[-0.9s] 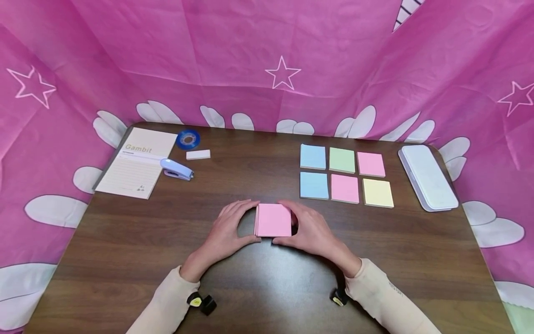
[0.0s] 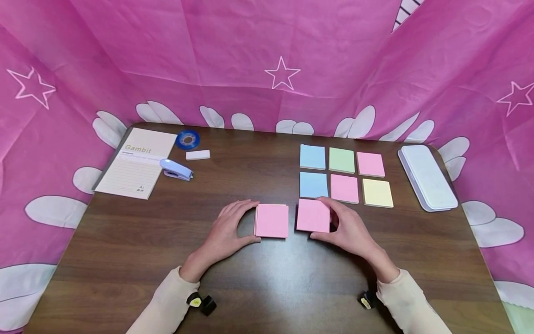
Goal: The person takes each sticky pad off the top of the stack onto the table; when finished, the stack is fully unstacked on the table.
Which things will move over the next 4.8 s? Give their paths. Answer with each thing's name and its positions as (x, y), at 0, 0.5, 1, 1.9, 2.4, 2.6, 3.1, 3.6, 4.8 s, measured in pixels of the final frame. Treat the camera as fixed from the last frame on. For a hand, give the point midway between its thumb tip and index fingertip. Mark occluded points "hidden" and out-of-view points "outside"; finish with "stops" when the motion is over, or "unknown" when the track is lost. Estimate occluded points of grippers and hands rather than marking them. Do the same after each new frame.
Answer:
pink sticky note pad: (272, 220) (272, 220) (272, 220) (272, 220) (272, 220) (273, 220) (275, 221) (297, 218) (351, 221)
right hand: (303, 217) (305, 220) (307, 221) (285, 220) (267, 222) (267, 221) (270, 221) (291, 218) (342, 222)

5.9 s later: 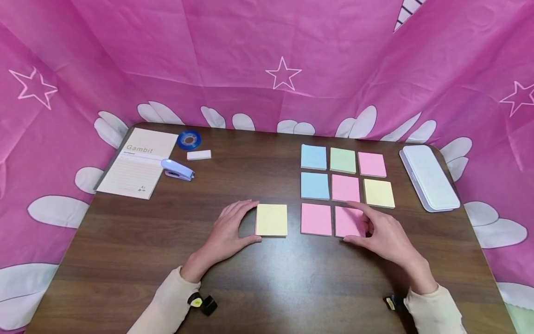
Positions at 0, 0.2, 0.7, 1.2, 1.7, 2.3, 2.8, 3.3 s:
yellow sticky note pad: (272, 220) (272, 220) (272, 220) (272, 220) (273, 221) (284, 204) (283, 186) (280, 188)
right hand: (334, 221) (324, 221) (292, 220) (271, 222) (271, 222) (281, 205) (280, 186) (277, 188)

